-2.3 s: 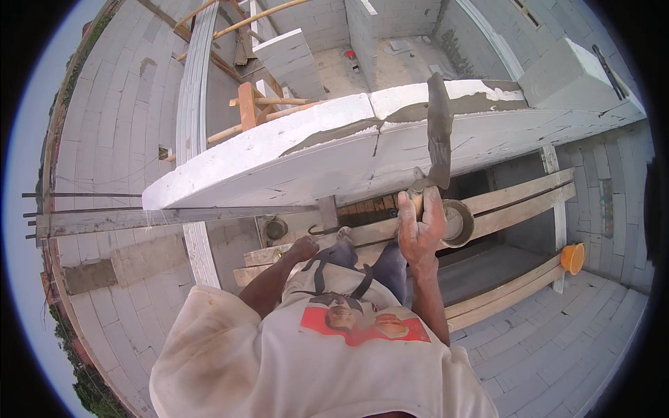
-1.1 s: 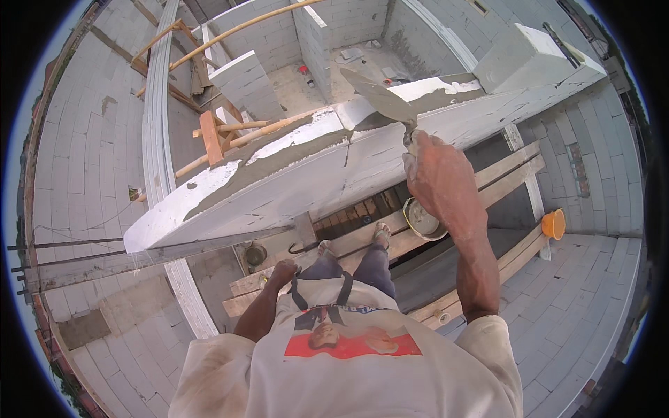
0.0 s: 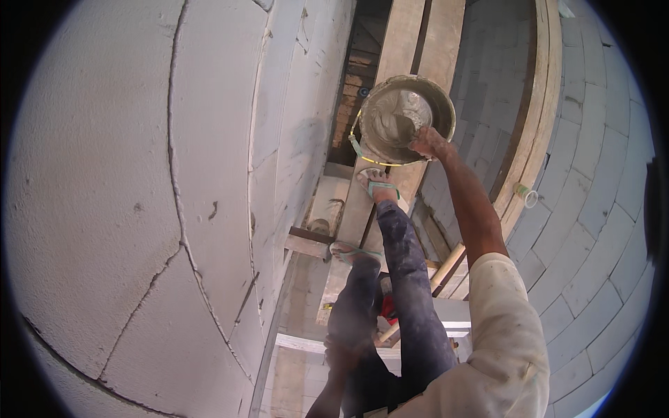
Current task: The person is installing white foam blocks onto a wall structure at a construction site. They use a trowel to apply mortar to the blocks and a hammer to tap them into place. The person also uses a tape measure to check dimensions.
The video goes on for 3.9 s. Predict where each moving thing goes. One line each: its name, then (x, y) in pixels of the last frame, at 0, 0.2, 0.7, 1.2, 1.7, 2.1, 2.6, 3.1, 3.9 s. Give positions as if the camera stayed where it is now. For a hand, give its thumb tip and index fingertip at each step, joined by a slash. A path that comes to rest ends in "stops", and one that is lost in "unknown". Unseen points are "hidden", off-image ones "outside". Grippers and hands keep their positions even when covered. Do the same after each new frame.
mortar trowel: (407, 127) (412, 156) outside hidden outside (395, 259) (411, 111) (408, 154) hidden
left hand: (369, 343)/(325, 338) (368, 339)/(329, 333) (331, 343)/(324, 332) (324, 340)/(321, 337) (321, 344)/(323, 339) (366, 345)/(334, 330) (364, 340)/(318, 334) (361, 334)/(322, 326) (316, 323)/(313, 319)
right hand: (410, 144)/(414, 146) (421, 178)/(432, 182) outside unknown

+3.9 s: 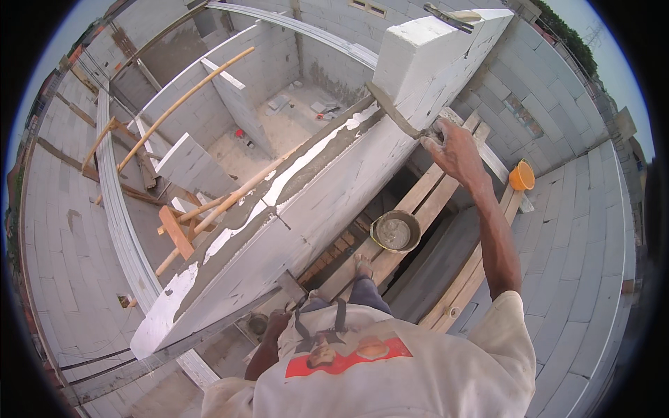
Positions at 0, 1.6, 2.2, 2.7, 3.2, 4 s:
mortar trowel: (398, 117) (410, 227) (393, 242) (380, 239) hidden hidden
left hand: (290, 315)/(285, 315) (301, 330)/(298, 333) (321, 326)/(314, 329) (331, 323)/(325, 323) (375, 321)/(380, 325) (358, 368)/(371, 364)
right hand: (428, 140)/(438, 135) (414, 242)/(419, 243) (395, 256)/(399, 255) (387, 255)/(389, 259) (347, 256)/(346, 252) (366, 262)/(339, 257)

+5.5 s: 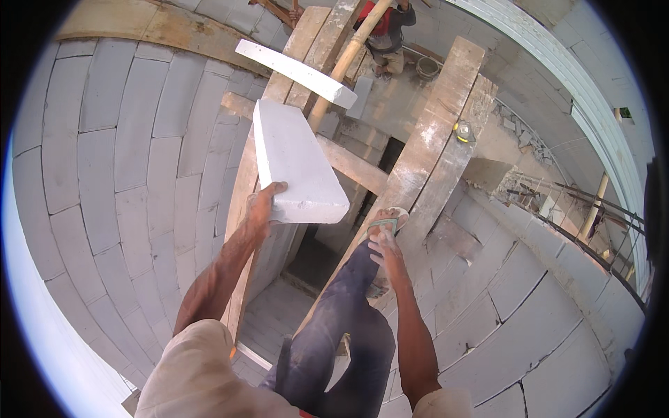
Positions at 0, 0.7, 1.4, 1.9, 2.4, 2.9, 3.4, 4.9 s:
white foam block: (297, 165) (378, 371) hidden hidden hidden hidden hidden hidden
left hand: (284, 185)/(284, 189) (312, 372)/(330, 365) (382, 400)/(405, 378) outside unknown
right hand: (385, 233)/(382, 229) (414, 319)/(410, 307) outside unknown

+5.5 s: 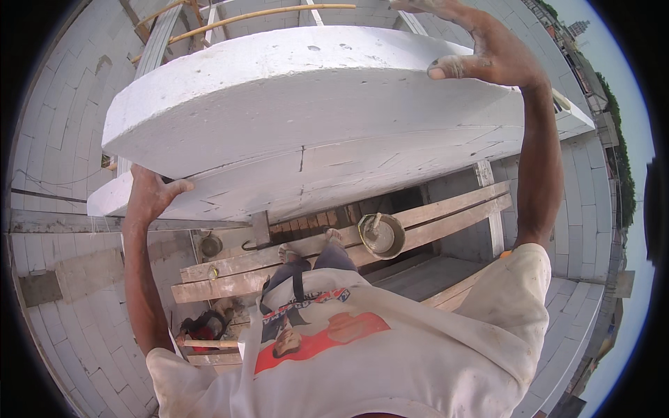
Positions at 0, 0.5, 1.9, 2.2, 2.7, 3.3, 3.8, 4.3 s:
white foam block: (308, 96) (378, 85) (400, 85) (382, 82) (338, 101) (356, 86) (375, 83) (366, 84)
claw hammer with wooden handle: (560, 101) (560, 101) (560, 101) (560, 101) (560, 101) (560, 101) (546, 94) (573, 67)
left hand: (193, 186)/(161, 147) (249, 132)/(237, 85) (280, 106)/(229, 42) (276, 111)/(227, 40) (278, 114)/(223, 44) (231, 125)/(181, 61) (289, 113)/(229, 42) (317, 106)/(254, 41)
right hand: (453, 70)/(435, 13) (557, 113)/(550, 84) (486, 80)/(475, 61) (475, 91)/(466, 52) (494, 100)/(463, 41) (540, 71)/(546, 36) (553, 111)/(549, 88) (574, 91)/(574, 81)

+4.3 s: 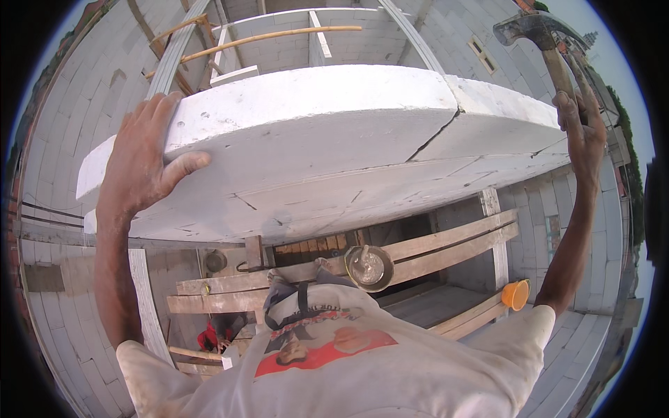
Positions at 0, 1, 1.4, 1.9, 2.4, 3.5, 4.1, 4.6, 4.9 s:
white foam block: (277, 131) (181, 157) (183, 156) (186, 153) (189, 157) (234, 146) (183, 169) (183, 169) (195, 156)
claw hammer with wooden handle: (552, 61) (63, 200) (60, 229) (82, 216) (26, 168) (446, 43) (335, 56) outside (264, 70)
left hand: (213, 167)/(174, 104) (241, 152)/(219, 117) (231, 145)/(221, 117) (238, 148)/(226, 120) (245, 152)/(214, 99) (225, 161)/(183, 99) (193, 164)/(113, 115) (169, 209)/(107, 203) (169, 210)/(133, 178)
right hand: (564, 98)/(566, 85) (66, 186)/(68, 174) (58, 229)/(61, 207) (79, 195)/(85, 176) (126, 46)/(107, 13) (452, 86)/(459, 55) (417, 79)/(406, 41) (431, 6)/(426, 3) (339, 82)/(347, 67)

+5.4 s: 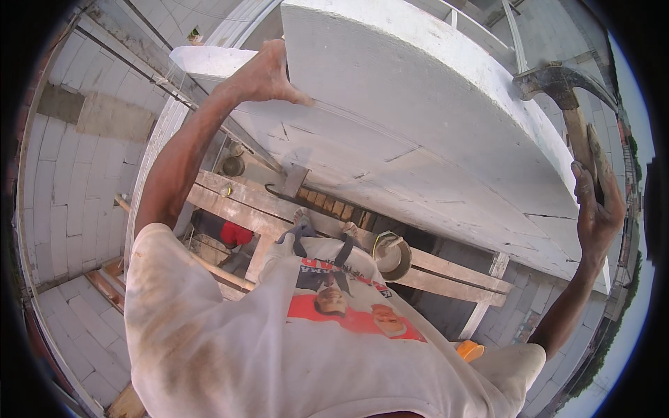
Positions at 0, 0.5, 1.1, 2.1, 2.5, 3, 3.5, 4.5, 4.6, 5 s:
white foam block: (429, 84) (434, 86) (440, 98) (434, 100) stops
claw hammer with wooden handle: (574, 123) (607, 108) (604, 143) (580, 182) stops
yellow tape measure: (227, 191) (227, 191) (227, 191) (227, 191) (227, 191) (227, 191) (227, 191) (270, 211) (281, 217) (305, 225)
left hand: (308, 98)/(302, 64) (311, 100)/(312, 52) (309, 109)/(304, 48) (302, 227)/(283, 214) (315, 249)/(307, 255) (311, 253)/(289, 256) (302, 250)/(290, 255) (294, 248)/(284, 253) (295, 247)/(286, 253) (298, 237)/(293, 237)
right hand: (583, 174)/(589, 152) (589, 152)/(597, 131) (593, 185)/(610, 159) (592, 209)/(595, 193) (398, 223)/(401, 221) (366, 261)/(373, 234) (322, 209)/(321, 199) (276, 215)/(273, 203) (287, 222)/(285, 211) (309, 227)/(317, 218)

